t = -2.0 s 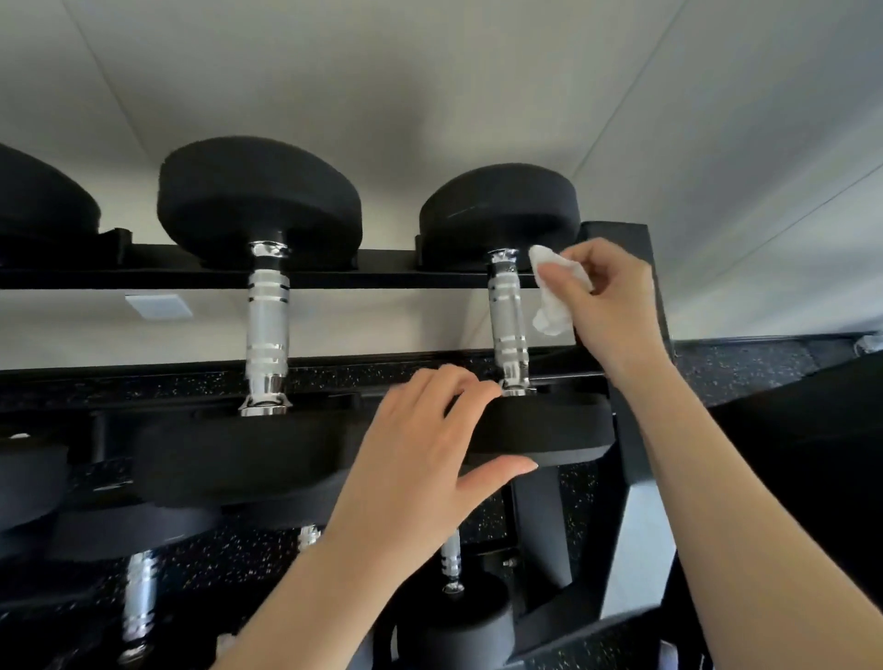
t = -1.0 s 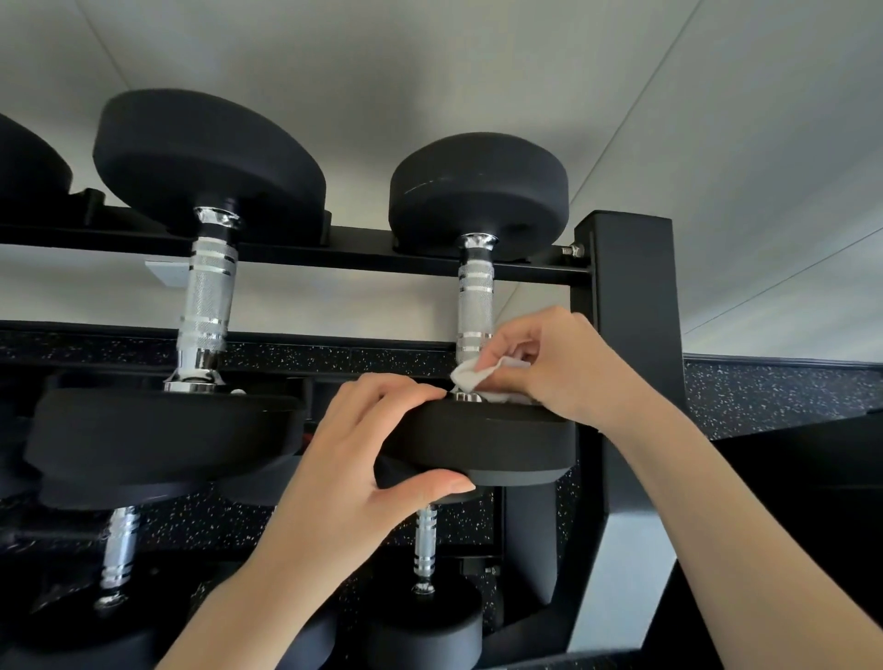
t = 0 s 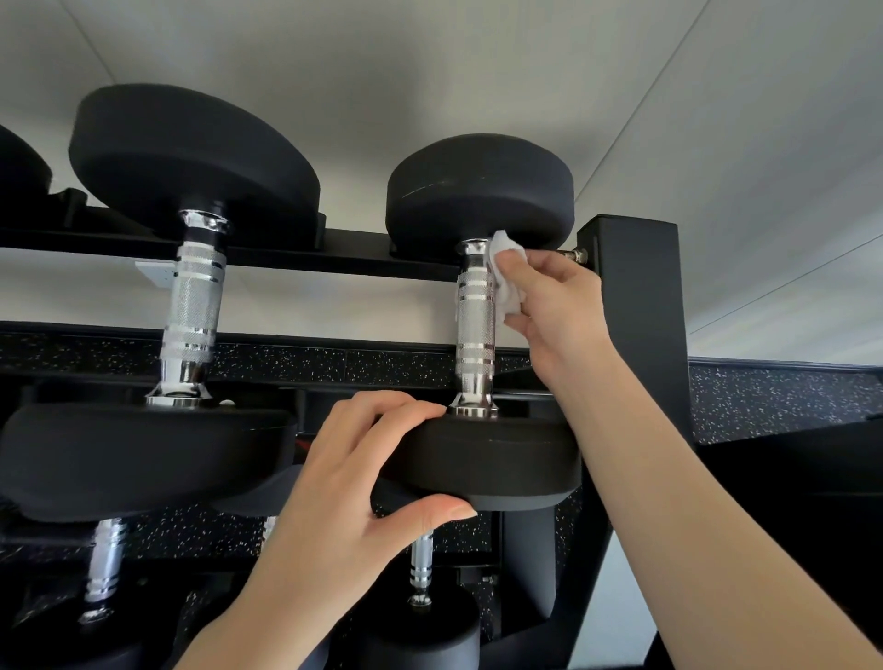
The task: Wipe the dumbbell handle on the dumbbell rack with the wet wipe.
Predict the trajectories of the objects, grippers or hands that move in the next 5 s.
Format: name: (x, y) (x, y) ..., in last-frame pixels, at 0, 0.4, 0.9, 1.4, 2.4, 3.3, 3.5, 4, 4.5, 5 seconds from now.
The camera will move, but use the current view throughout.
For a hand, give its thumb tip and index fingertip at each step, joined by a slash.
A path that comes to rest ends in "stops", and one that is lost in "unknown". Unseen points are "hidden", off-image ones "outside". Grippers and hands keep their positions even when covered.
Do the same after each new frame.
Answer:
white wet wipe: (505, 271) (459, 281) (453, 363) (499, 379) (459, 339) (479, 287) (488, 338) (617, 423) outside (470, 659)
left hand: (473, 503)/(455, 414) (473, 505)/(459, 413) (471, 505)/(457, 413) (470, 502)/(451, 410) (464, 499)/(446, 408) (466, 497)/(448, 406) (468, 498)/(447, 407) (464, 516)/(435, 401) outside/(345, 583) outside/(381, 632)
right hand: (495, 256)/(498, 261) (487, 270)/(497, 269) (490, 352)/(468, 336) (476, 384)/(480, 384) (439, 336)/(461, 345) (454, 273)/(454, 267) (454, 335)/(453, 331) (595, 386)/(594, 393) (545, 631)/(542, 654) (464, 632)/(461, 638)

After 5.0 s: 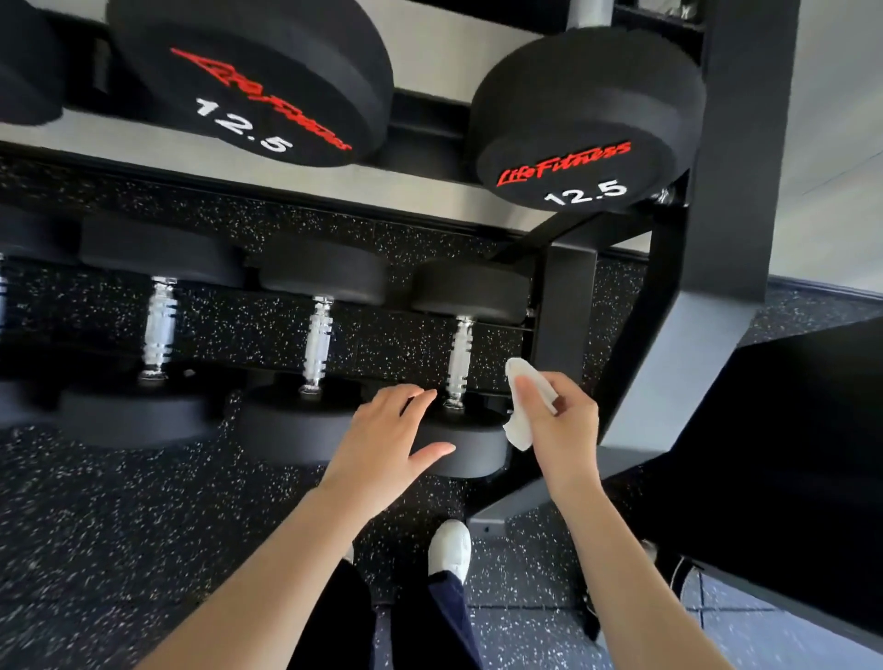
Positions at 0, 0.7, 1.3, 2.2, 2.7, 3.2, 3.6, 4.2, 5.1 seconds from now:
white wet wipe: (524, 398) (472, 331) (456, 376) (471, 393) (478, 331) (454, 347) (456, 372) (457, 375) (474, 395)
left hand: (454, 440)/(431, 391) (458, 441)/(432, 408) stops
right hand: (520, 376)/(516, 382) (475, 333)/(474, 326) (454, 377)/(454, 372) (460, 386)/(468, 389) (471, 325)/(474, 329) (466, 344)/(470, 338) (466, 367)/(458, 357) (466, 368)/(475, 372) (451, 396)/(457, 397)

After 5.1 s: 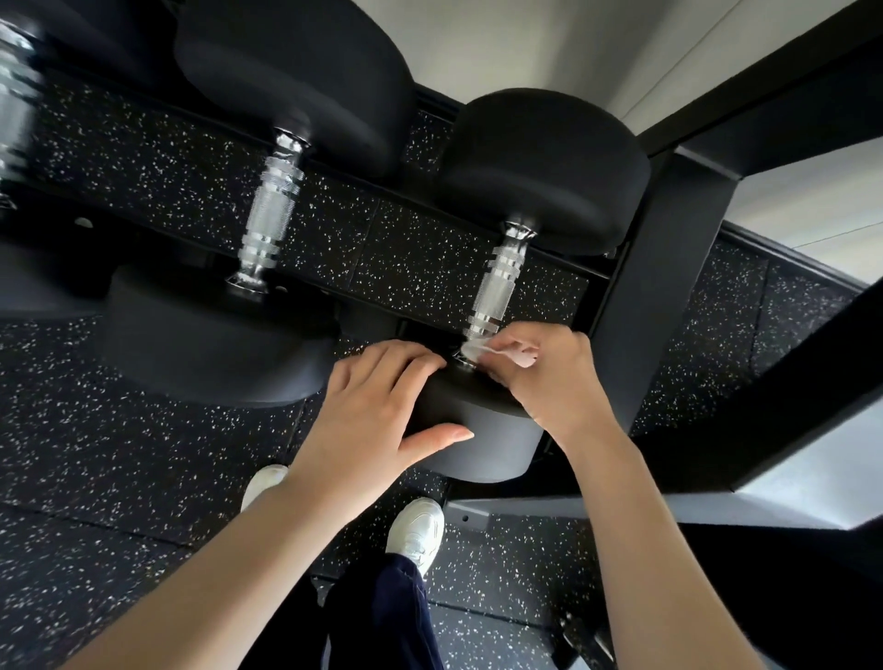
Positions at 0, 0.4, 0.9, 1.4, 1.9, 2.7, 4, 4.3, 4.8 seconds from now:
white wet wipe: (508, 352) (461, 341) (468, 315) (521, 236) (515, 292) (281, 189) (256, 280) (276, 279) (293, 172)
left hand: (467, 421)/(438, 368) (465, 419)/(438, 366) (466, 417)/(438, 364) (466, 420)/(440, 366) (465, 423)/(436, 366) (182, 341)/(179, 281) (188, 342)/(181, 275) stops
right hand: (471, 346)/(480, 350) (439, 334)/(453, 336) (450, 301)/(466, 317) (514, 226)/(518, 231) (510, 269)/(513, 270) (294, 176)/(305, 170) (254, 281)/(257, 271) (268, 280)/(269, 272) (299, 169)/(296, 163)

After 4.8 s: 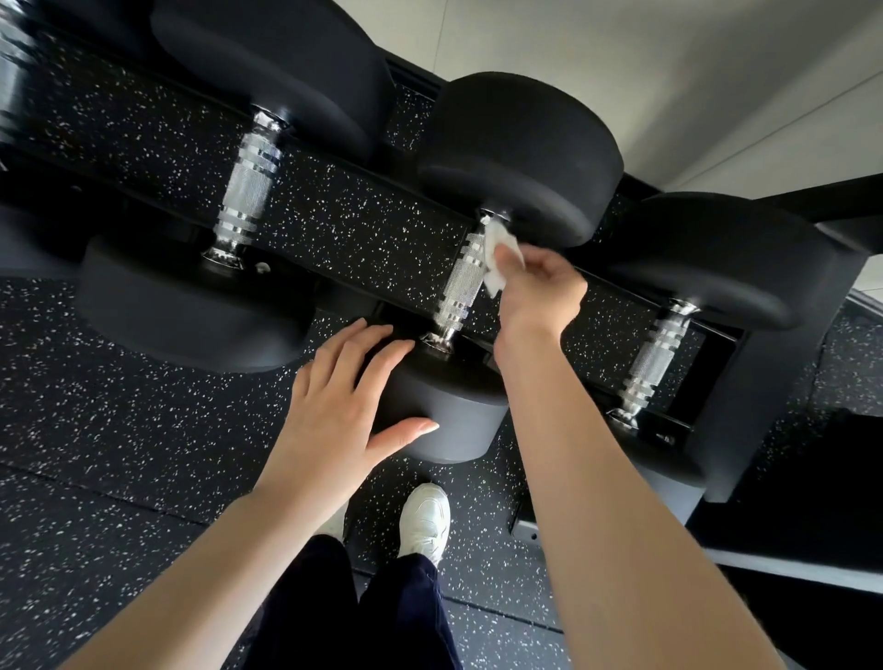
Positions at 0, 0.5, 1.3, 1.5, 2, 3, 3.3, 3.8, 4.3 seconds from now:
white wet wipe: (498, 253) (501, 227) (480, 248) (484, 252) (470, 272) (448, 339) (431, 316) (429, 316) (465, 224)
right hand: (499, 248)/(507, 248) (495, 220)/(506, 231) (493, 260)/(504, 255) (510, 238)/(490, 240) (483, 276)/(501, 285) (430, 333)/(439, 336) (408, 319)/(425, 314) (411, 314)/(425, 312) (457, 207)/(473, 223)

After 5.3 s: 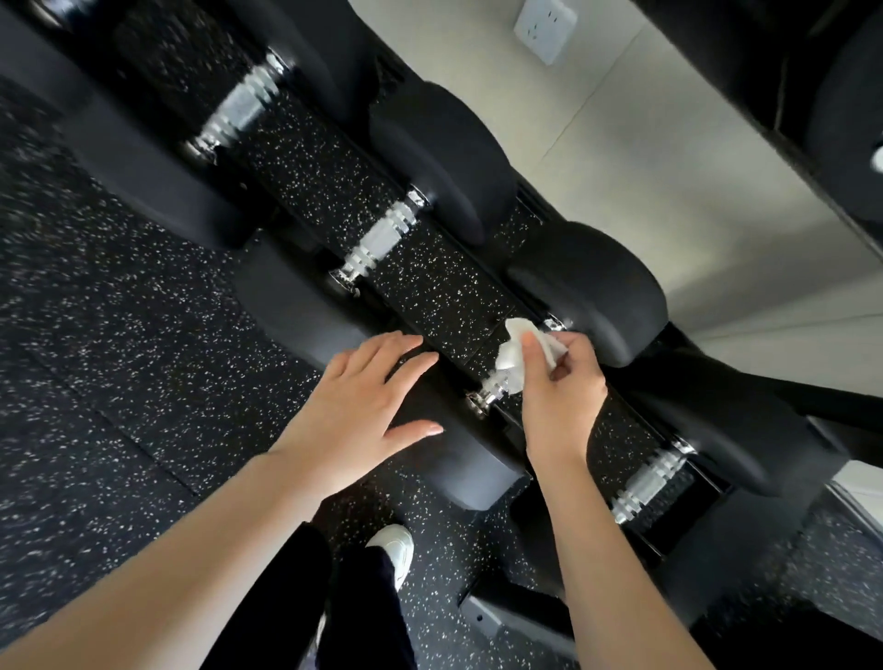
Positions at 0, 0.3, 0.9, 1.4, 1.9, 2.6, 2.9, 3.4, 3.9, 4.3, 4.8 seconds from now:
white wet wipe: (524, 351) (425, 267) (425, 210) (373, 235) (369, 288) (386, 279) (415, 241) (431, 223) (435, 222) (399, 241) (370, 282)
left hand: (441, 422)/(427, 358) (336, 337)/(327, 275) (310, 310)/(311, 268) stops
right hand: (528, 334)/(537, 342) (426, 256)/(435, 262) (430, 202)/(438, 207) (369, 233)/(386, 227) (362, 290)/(369, 282) (376, 280)/(385, 274) (411, 239)/(419, 233) (423, 224)/(434, 219) (423, 231)/(432, 220) (393, 255)/(400, 243) (372, 284)/(372, 276)

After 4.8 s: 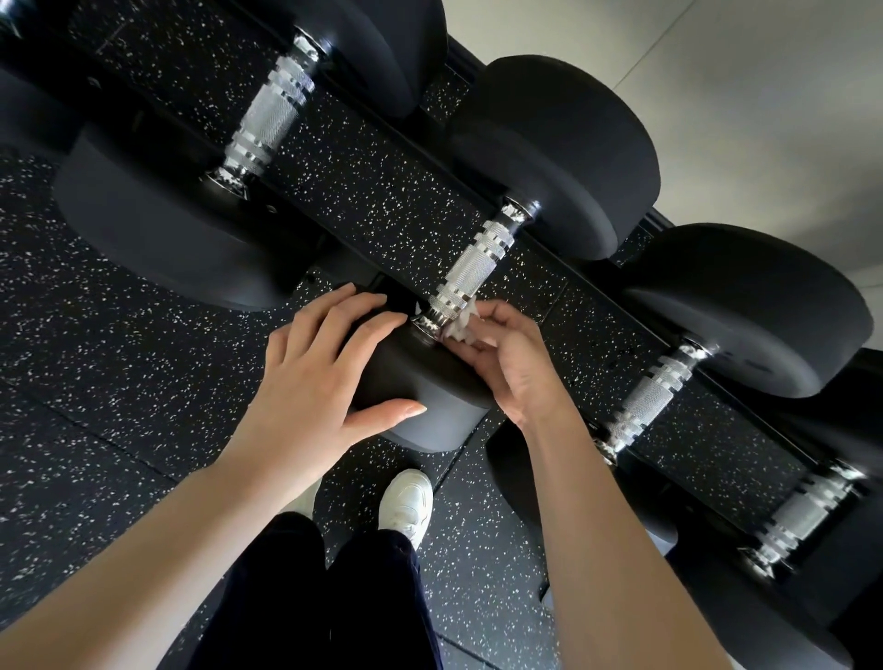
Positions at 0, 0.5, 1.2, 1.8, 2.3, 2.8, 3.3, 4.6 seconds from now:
white wet wipe: (458, 322) (463, 330) (420, 299) (456, 238) (450, 250) (499, 210) (506, 236) (322, 63)
left hand: (420, 398)/(398, 320) (418, 398)/(399, 320) (417, 396)/(395, 318) (417, 394)/(397, 318) (419, 392)/(400, 318) (418, 394)/(399, 319) (393, 364)/(363, 287) (170, 211)/(182, 167)
right hand: (458, 322)/(462, 317) (452, 342)/(454, 337) (404, 289)/(413, 288) (449, 226)/(458, 225) (442, 239)/(462, 236) (497, 194)/(495, 193) (503, 219)/(516, 231) (318, 61)/(326, 60)

